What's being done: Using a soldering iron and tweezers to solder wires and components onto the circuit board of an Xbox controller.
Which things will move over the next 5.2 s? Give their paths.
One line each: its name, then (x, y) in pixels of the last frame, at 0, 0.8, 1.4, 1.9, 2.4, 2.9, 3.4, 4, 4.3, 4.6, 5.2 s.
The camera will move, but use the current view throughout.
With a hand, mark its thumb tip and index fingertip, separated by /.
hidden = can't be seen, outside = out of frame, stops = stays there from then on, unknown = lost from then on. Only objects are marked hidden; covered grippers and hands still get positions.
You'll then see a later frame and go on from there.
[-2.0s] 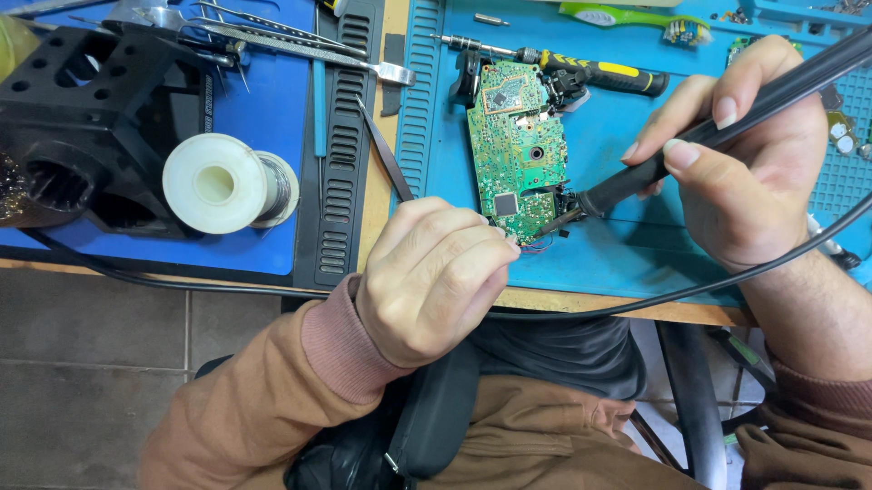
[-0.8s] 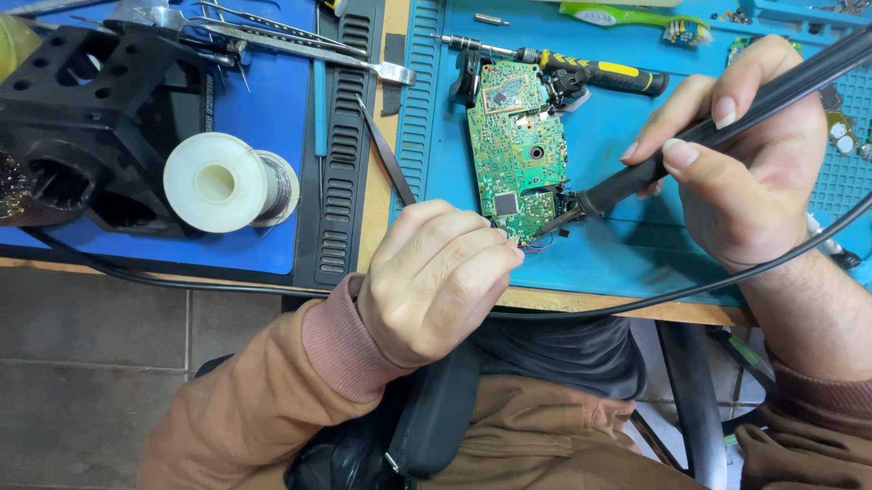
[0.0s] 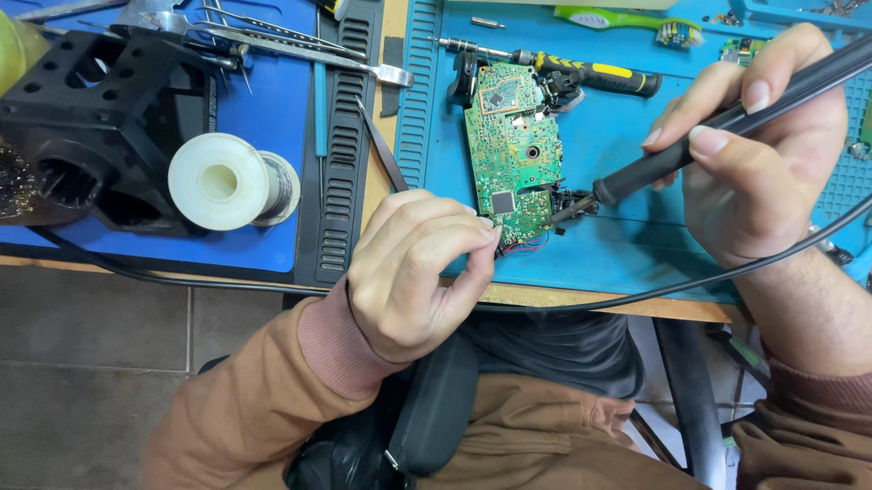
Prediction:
black soldering iron: (708, 135) (721, 130) (739, 121) (743, 118) (744, 116) (740, 118) (741, 118) (739, 119) (737, 119) (736, 119) (709, 147)
left hand: (489, 232)/(484, 236) (411, 183)/(413, 167) (545, 272)/(526, 242) (521, 233)/(529, 236) (520, 229)/(531, 229) (525, 236)/(518, 243) (527, 236)/(522, 237) stops
right hand: (697, 124)/(749, 94) (701, 129)/(757, 93) (750, 109)/(814, 76) (748, 112)/(809, 80) (747, 110)/(814, 79) (747, 107)/(816, 78) (746, 109)/(816, 80) (743, 109)/(807, 75) (741, 109)/(802, 75) (741, 108)/(809, 79) (674, 148)/(733, 114)

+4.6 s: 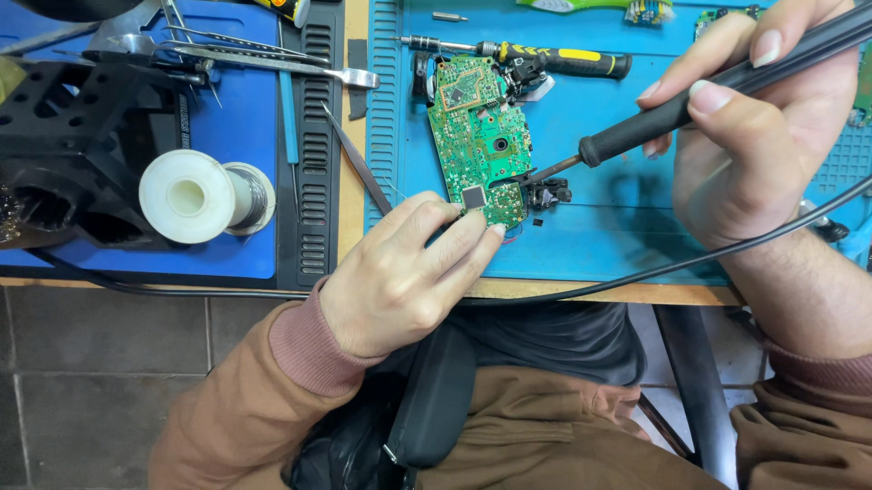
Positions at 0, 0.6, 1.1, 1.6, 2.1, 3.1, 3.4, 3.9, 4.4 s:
black soldering iron: (695, 101) (666, 133) (662, 132) (660, 132) (655, 135) (671, 129) (671, 128) (671, 125) (667, 135)
left hand: (493, 239)/(494, 230) (492, 237)/(490, 233) (481, 232)/(476, 245) (475, 229)/(473, 244) (474, 228)/(474, 245) (490, 238)/(490, 231) (493, 236)/(487, 236) (481, 236)/(488, 234) (481, 240)/(482, 227)
right hand: (698, 90)/(765, 55) (630, 136)/(687, 97) (625, 139)/(683, 102) (622, 139)/(681, 101) (618, 142)/(677, 104) (639, 131)/(699, 88) (641, 132)/(700, 89) (643, 128)/(703, 84) (637, 140)/(698, 99)

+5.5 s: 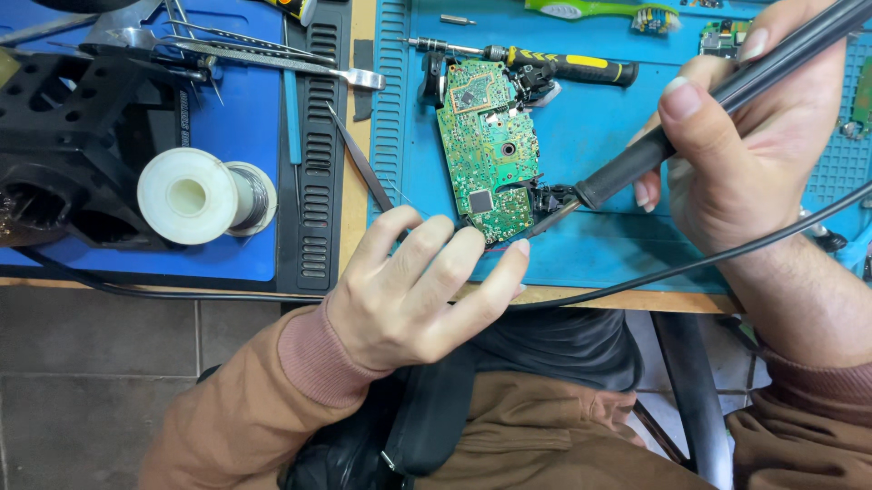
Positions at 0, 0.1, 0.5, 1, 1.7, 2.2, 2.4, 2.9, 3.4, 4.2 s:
black soldering iron: (685, 127) (686, 127) (686, 124) (684, 128) (672, 140) (750, 122) (780, 93) (700, 125) (666, 134) (666, 139)
left hand: (520, 272)/(520, 251) (513, 262)/(521, 252) (463, 257)/(461, 242) (449, 237)/(433, 240) (487, 252)/(473, 232) stops
right hand: (672, 86)/(752, 63) (669, 87)/(750, 61) (675, 85)/(754, 60) (678, 89)/(739, 59) (657, 117)/(726, 83) (748, 81)/(764, 81) (804, 46)/(757, 76) (692, 96)/(773, 68) (640, 110)/(716, 80) (642, 114)/(720, 83)

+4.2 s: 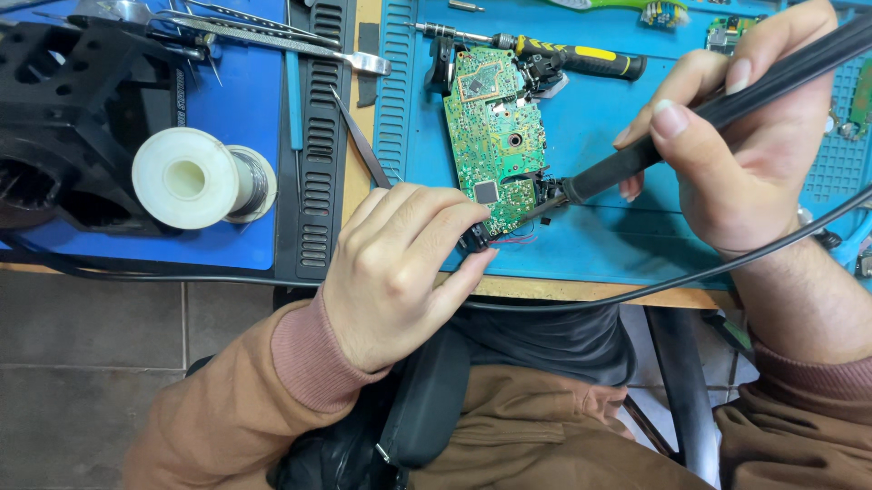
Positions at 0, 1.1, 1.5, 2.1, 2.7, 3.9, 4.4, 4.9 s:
black soldering iron: (681, 131) (694, 147) stops
right hand: (657, 105)/(739, 75) (656, 151)/(745, 92) (655, 152)/(741, 94) (658, 157)/(742, 97) (657, 155)/(740, 97) stops

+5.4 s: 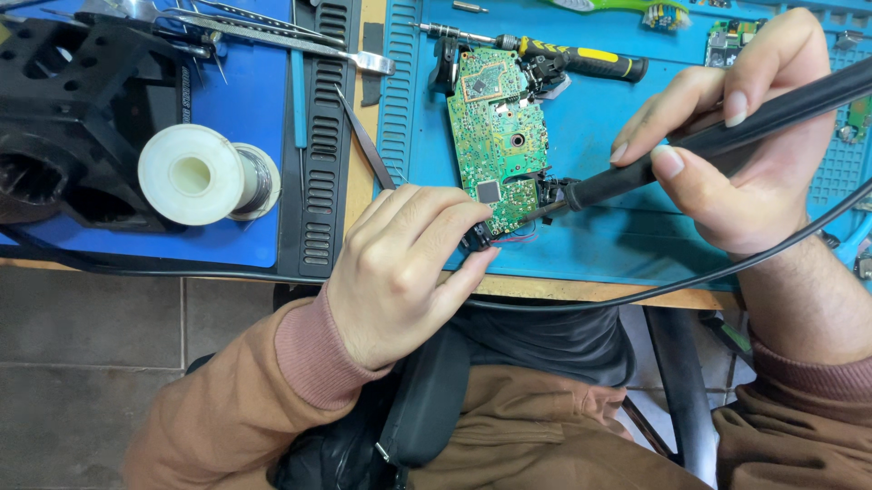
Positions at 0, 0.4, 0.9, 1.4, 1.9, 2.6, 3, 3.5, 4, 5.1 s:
black soldering iron: (694, 147) (699, 145) (693, 148) (694, 147) (684, 150) (685, 149) (686, 148) (708, 113) (716, 92) (779, 44)
right hand: (659, 152)/(738, 99) (662, 145)/(745, 95) (657, 151)/(737, 101) (661, 146)/(740, 98) (652, 151)/(728, 105) (655, 152)/(729, 103) (653, 147)/(731, 103) (709, 72)/(782, 58) (757, 62)/(775, 39) (778, 40)/(817, 25)

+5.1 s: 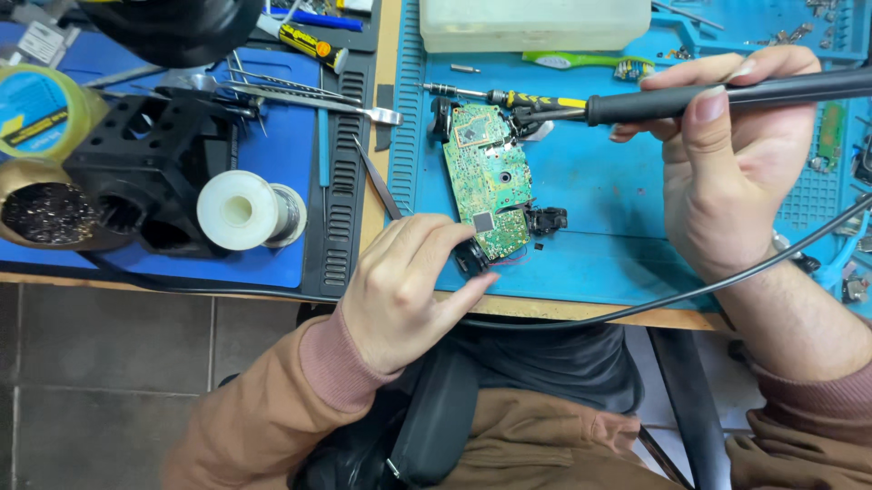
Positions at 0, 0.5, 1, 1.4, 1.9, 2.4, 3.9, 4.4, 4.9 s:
black soldering iron: (708, 99) (732, 80) (784, 62) (757, 76) (739, 81) (709, 115) (700, 137) stops
green controller circuit board: (488, 176) (504, 192) (496, 201) (492, 197) (495, 193) (511, 188) (504, 197) stops
left hand: (494, 267)/(469, 235) (468, 273)/(458, 234) (420, 257)/(437, 223) (415, 255)/(439, 218) (441, 273)/(438, 214) (521, 277)/(485, 206) (505, 240)/(474, 180) (503, 250)/(474, 186) (503, 248)/(476, 187)
right hand: (705, 97)/(739, 84) (725, 74)/(758, 64) (804, 52)/outside (766, 69)/(786, 55) (748, 67)/(779, 62) (698, 117)/(710, 103) (694, 142)/(724, 127) (697, 137)/(724, 121) (695, 134)/(721, 119)

